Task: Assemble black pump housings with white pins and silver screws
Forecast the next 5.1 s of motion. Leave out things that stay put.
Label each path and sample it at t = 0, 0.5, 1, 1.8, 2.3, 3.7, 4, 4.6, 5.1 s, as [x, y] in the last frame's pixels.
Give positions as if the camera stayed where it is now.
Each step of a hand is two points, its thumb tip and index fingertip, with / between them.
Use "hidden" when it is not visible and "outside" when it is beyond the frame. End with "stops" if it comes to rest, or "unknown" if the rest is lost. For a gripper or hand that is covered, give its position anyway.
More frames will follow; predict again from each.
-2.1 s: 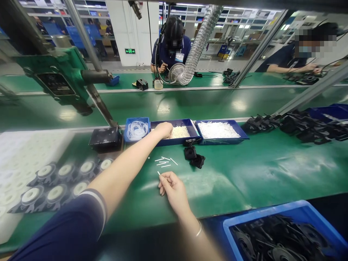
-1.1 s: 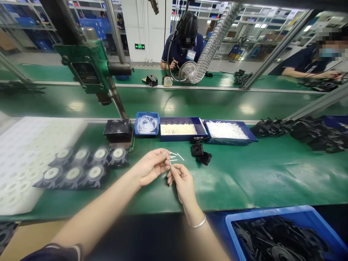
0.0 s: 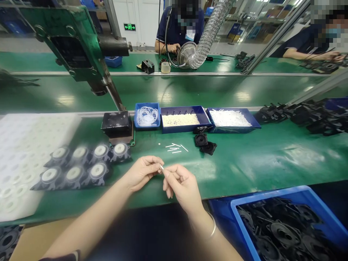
white pin: [162, 168] [174, 167] [200, 139] [182, 151] [160, 159] [159, 182] [164, 167] hidden hidden
small cream ring: [161, 167] [174, 166] [199, 138] [182, 151] [160, 158] hidden hidden hidden hidden
black square pump cover: [201, 140] [201, 140] [199, 140] [169, 165] [162, 156] [170, 172] [175, 159] [161, 155] [157, 161]
black pump housing with white rotor: [120, 150] [120, 150] [120, 150] [120, 150] [120, 150] [120, 150] [129, 156] [147, 168] [146, 171]
left hand: [162, 166]/[162, 165] [171, 175]/[174, 161] [171, 178]/[175, 166] [163, 165]/[168, 158] [158, 158]/[161, 150] [144, 168]/[150, 152] [132, 158]/[140, 144] [153, 180]/[143, 149] [153, 180]/[142, 148]
right hand: [165, 171]/[164, 176] [181, 167]/[179, 169] [201, 141]/[197, 142] [180, 158]/[178, 160] [163, 164]/[162, 164] [166, 166]/[160, 162] [171, 159]/[168, 156] [148, 153]/[156, 154] [142, 164]/[146, 161]

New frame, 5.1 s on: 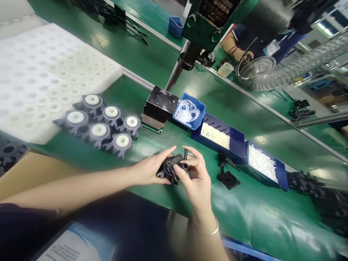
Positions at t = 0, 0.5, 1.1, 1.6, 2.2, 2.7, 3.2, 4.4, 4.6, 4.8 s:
black square pump cover: [179, 165] [175, 169] [174, 170] [180, 176] [200, 189] [309, 221] [319, 209] hidden hidden hidden
black pump housing with white rotor: [167, 170] [164, 173] [164, 174] [172, 183] [249, 206] [302, 222] [314, 209] hidden hidden hidden
small cream ring: [184, 147] [184, 147] [184, 147] [184, 147] [184, 147] [184, 147] [184, 147] hidden hidden [192, 164]
left hand: [170, 184]/[175, 146] [171, 184]/[176, 164] [168, 186]/[174, 166] [165, 187]/[181, 170] [184, 196]/[199, 190] [193, 208]/[209, 204] [195, 204]/[209, 204] [184, 150]/[184, 153] [185, 153]/[185, 156] [195, 162]/[190, 162]
right hand: [177, 167]/[181, 166] [170, 167]/[178, 170] [172, 170]/[179, 170] [167, 191]/[171, 176] [186, 213]/[192, 200] [309, 223]/[314, 217] [327, 217]/[331, 212] [210, 167]/[209, 168] [211, 166]/[209, 169] [206, 168]/[206, 169]

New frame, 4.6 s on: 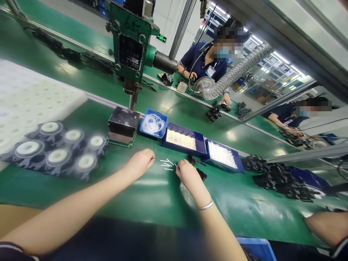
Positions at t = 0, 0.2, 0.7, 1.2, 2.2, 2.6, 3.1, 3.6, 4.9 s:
white pin: [176, 166] [170, 168] [148, 175] [137, 181] [136, 184] [134, 189] [133, 189] [135, 188] [156, 180]
small cream ring: hidden [158, 168] [144, 172] [136, 178] [134, 182] [132, 189] [131, 188] [134, 187] [156, 179]
black square pump cover: [201, 175] [201, 175] [201, 175] [201, 175] [201, 175] [201, 175] [201, 175] [201, 175] [142, 175]
left hand: [153, 160]/[154, 163] [157, 165]/[154, 167] [144, 170]/[143, 171] [135, 176]/[135, 180] [134, 185]/[134, 185] [134, 190]/[133, 192] [133, 189]/[133, 191] [136, 189]/[138, 189] [141, 190]/[146, 173]
right hand: [180, 167]/[178, 170] [170, 169]/[170, 170] [148, 182]/[147, 182] [135, 186]/[136, 190] [136, 190]/[135, 195] [136, 196]/[133, 200] [135, 197]/[133, 202] [138, 196]/[135, 198] [157, 186]/[154, 187]

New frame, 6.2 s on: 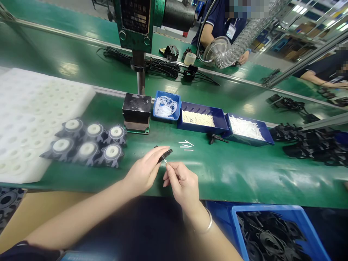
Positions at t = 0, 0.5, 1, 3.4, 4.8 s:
white pin: [166, 162] [168, 162] [170, 160] hidden [174, 160]
right hand: [169, 167]/[166, 172] [164, 162]/[166, 159] [168, 161]/[166, 157] [171, 162]/[170, 160] [171, 160]/[169, 158]

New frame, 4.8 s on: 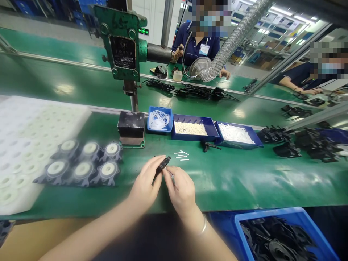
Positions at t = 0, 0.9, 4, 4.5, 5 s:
white pin: [169, 173] hidden hidden hidden [169, 157]
black square pump cover: [163, 165] [162, 165] hidden hidden [176, 152]
black pump housing with white rotor: [108, 171] [108, 171] hidden hidden [148, 162]

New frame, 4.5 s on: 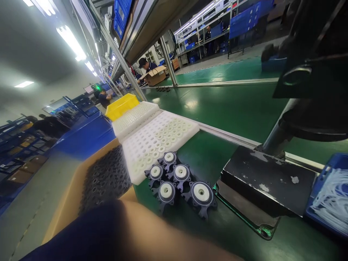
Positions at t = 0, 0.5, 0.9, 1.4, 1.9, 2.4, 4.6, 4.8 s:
black square pump cover: hidden hidden hidden outside outside outside [262, 163] [256, 178]
black pump housing with white rotor: hidden outside outside outside outside outside [246, 180] [235, 199]

